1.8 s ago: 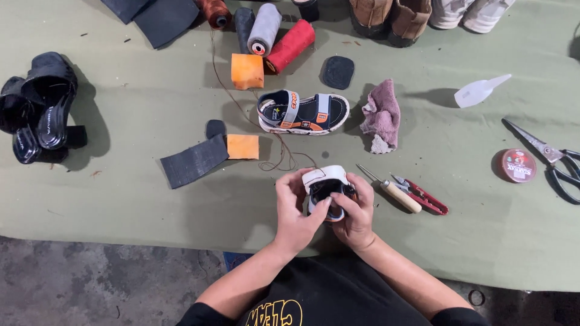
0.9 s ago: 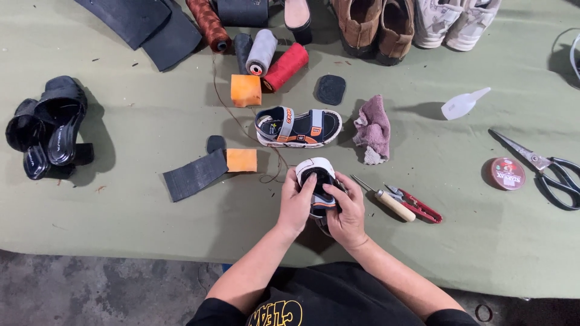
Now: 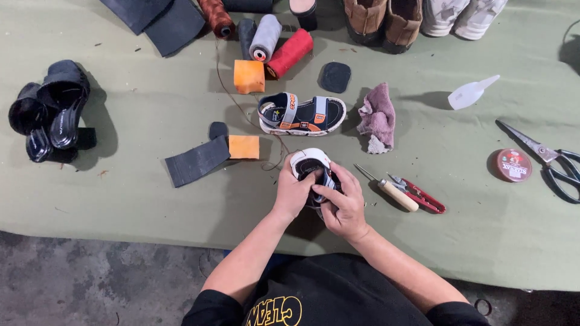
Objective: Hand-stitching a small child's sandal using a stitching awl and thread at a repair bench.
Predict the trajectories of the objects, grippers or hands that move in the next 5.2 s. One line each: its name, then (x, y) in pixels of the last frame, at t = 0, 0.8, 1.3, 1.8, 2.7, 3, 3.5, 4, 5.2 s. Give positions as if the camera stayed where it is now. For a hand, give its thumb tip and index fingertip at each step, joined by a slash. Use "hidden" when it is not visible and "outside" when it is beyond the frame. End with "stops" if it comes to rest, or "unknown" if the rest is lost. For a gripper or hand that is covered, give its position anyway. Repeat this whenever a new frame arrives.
wooden-handled stitching awl: (390, 190) (382, 187) (333, 185) (325, 182) (327, 185) (326, 184) (324, 184) (321, 181) (315, 181)
left hand: (321, 170)/(307, 156) (313, 169)/(290, 148) (314, 173)/(292, 148) (313, 176)/(294, 151) (300, 165)/(294, 155) (293, 162)/(292, 158) (296, 163)/(292, 154) (296, 162)/(291, 156) (301, 167)/(290, 162)
right hand: (325, 194)/(314, 188) (380, 196)/(386, 182) (336, 198)/(334, 177) (326, 194)/(322, 178) (327, 193)/(327, 171) (328, 192)/(326, 182) (328, 190)/(327, 183) (323, 187)/(324, 180) (320, 182)/(314, 176)

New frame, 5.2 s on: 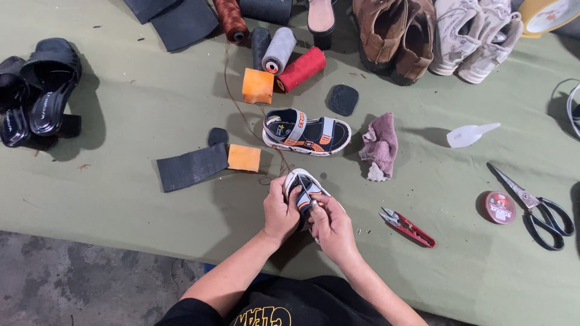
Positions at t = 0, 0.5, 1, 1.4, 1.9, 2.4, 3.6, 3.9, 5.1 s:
navy and orange child's sandal: (308, 201) (310, 204) (308, 204) (312, 211) (318, 219) (325, 230) (327, 228) (332, 225) (337, 225)
wooden-handled stitching awl: (314, 205) (315, 212) (318, 215) (317, 219) (317, 228) (315, 234) (320, 235) stops
left hand: (299, 187)/(289, 181) (299, 188)/(290, 181) (299, 193)/(289, 184) (298, 201)/(290, 191) (299, 212)/(290, 202) (288, 194)/(298, 199) (296, 185)/(298, 187) (304, 211)/(299, 194) (302, 205)/(303, 200)
right hand: (318, 205)/(312, 199) (322, 205)/(311, 197) (325, 204)/(312, 196) (324, 210)/(311, 200) (323, 224)/(311, 207) (317, 243)/(311, 218) (318, 244)/(315, 221) (320, 239)/(320, 217) (320, 244)/(319, 224)

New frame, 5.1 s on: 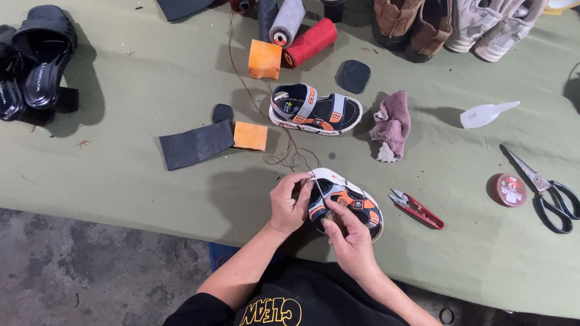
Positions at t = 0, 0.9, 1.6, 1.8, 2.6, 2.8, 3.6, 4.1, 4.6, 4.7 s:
navy and orange child's sandal: (344, 204) (345, 205) (331, 197) (334, 202) (344, 215) (349, 219) (343, 219) (342, 212) (341, 202) (341, 202)
wooden-handled stitching awl: (329, 212) (331, 209) (340, 234) (361, 229) (394, 233) (390, 223) (373, 239) (380, 226) (374, 213) (373, 212)
left hand: (309, 183)/(310, 178) (309, 180)/(311, 177) (296, 168)/(297, 168) (301, 182)/(303, 173) (319, 207)/(323, 200) (325, 210)/(329, 200) (343, 219)/(339, 190) (334, 207)/(323, 207) (339, 188)/(325, 186) (340, 186)/(330, 186)
right hand: (326, 223)/(326, 203) (329, 219)/(327, 200) (346, 241)/(334, 220) (366, 235)/(357, 212) (365, 230)/(364, 222) (383, 234)/(385, 214) (348, 234)/(349, 215) (350, 222)/(367, 216) (344, 211)/(362, 207) (343, 210)/(361, 207)

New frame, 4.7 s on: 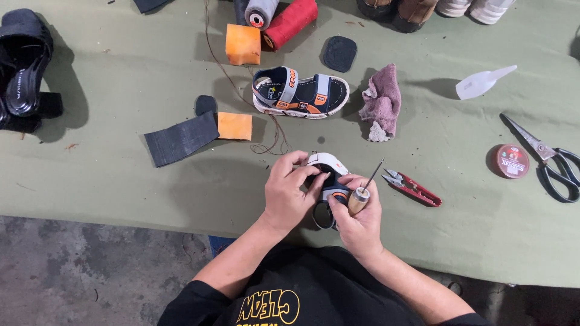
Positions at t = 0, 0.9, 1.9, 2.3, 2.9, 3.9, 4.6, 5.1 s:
navy and orange child's sandal: (327, 187) (324, 190) (318, 205) (320, 203) (321, 203) (323, 203) stops
wooden-handled stitching awl: (361, 195) (355, 189) (316, 184) (316, 185) (314, 184) (320, 186) (340, 192) (341, 191)
left hand: (324, 171)/(314, 171) (306, 183)/(304, 191) (277, 186)/(282, 189) (283, 190)/(287, 200) (282, 189)/(287, 194) (286, 191)/(282, 192) (285, 187)/(291, 184) (294, 186)/(294, 185)
right hand: (330, 195)/(348, 190) (328, 191)/(342, 184) (302, 196)/(305, 180) (301, 194)/(305, 178) (300, 196)/(303, 176) (303, 199)/(306, 180) (314, 199)/(322, 183) (315, 198)/(325, 181)

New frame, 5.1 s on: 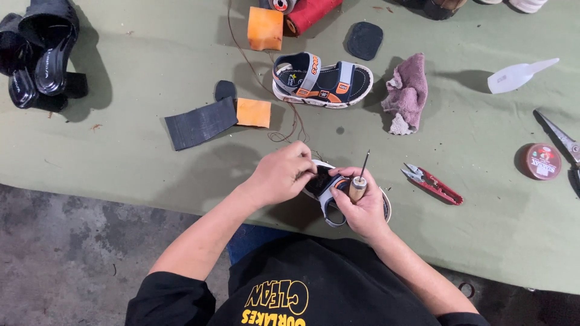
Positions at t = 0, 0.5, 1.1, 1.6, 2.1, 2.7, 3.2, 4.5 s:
left hand: (310, 175)/(311, 174) (302, 173)/(298, 175) (299, 164)/(299, 169) (301, 176)/(304, 171) (312, 170)/(306, 169) (306, 161)/(308, 165) (302, 185)/(303, 176) (308, 174)/(306, 174)

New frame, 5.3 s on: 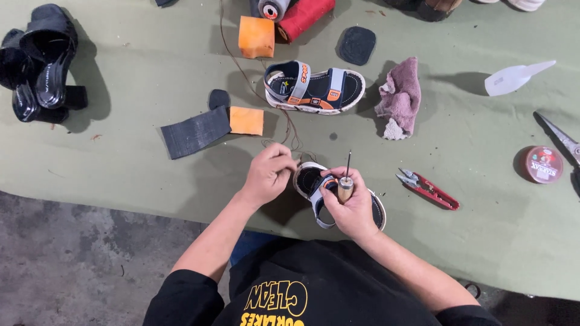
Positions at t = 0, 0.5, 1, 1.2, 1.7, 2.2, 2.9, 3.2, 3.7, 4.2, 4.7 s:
left hand: (293, 159)/(295, 172) (307, 163)/(301, 166) (305, 181)/(314, 169) (308, 175)/(318, 173) (306, 165)/(300, 167) (306, 172)/(307, 172) (307, 173)/(310, 174) (304, 171)/(306, 169) (303, 163)/(297, 168) (304, 171)/(304, 166) (307, 170)/(307, 171)

